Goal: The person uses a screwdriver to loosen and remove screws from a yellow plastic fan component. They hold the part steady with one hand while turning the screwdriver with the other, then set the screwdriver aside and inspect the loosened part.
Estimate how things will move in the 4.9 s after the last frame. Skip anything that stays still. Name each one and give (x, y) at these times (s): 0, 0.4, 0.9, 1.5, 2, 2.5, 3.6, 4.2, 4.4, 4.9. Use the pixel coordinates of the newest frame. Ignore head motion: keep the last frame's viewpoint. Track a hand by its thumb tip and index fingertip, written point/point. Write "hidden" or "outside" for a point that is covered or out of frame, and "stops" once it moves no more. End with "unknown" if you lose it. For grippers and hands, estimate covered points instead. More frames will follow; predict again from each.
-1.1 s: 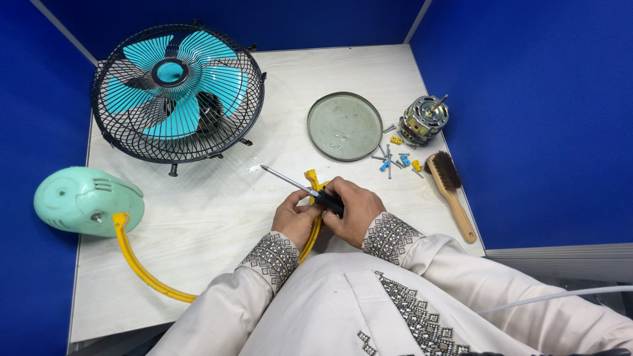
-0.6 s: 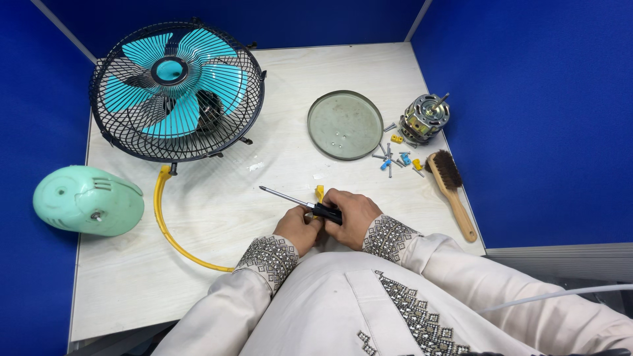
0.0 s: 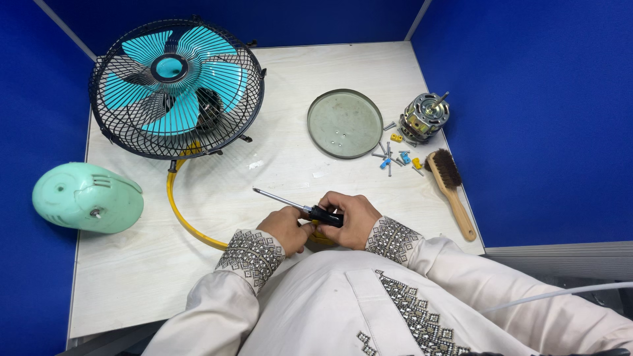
black-handled screwdriver: (305, 209) (310, 186) (324, 162) (337, 180) (335, 174) (354, 157) (367, 161) (372, 157) (371, 159) (370, 163)
yellow curved plastic fan bracket: (218, 244) (203, 212) (303, 220) (196, 211) (184, 210) (307, 226) (303, 206) stops
left hand: (310, 225)/(306, 221) (309, 219)/(302, 217) (319, 247)/(312, 217) (321, 266)/(315, 230) (302, 269)/(314, 223) (326, 258)/(320, 225) (325, 239)/(357, 209) stops
right hand: (323, 231)/(323, 214) (318, 220)/(318, 202) (330, 213)/(328, 188) (338, 240)/(329, 212) (332, 231)/(323, 205) (351, 211)/(345, 191) (367, 208)/(355, 193) (366, 208)/(363, 192) (359, 205)/(357, 192) (363, 208)/(355, 193)

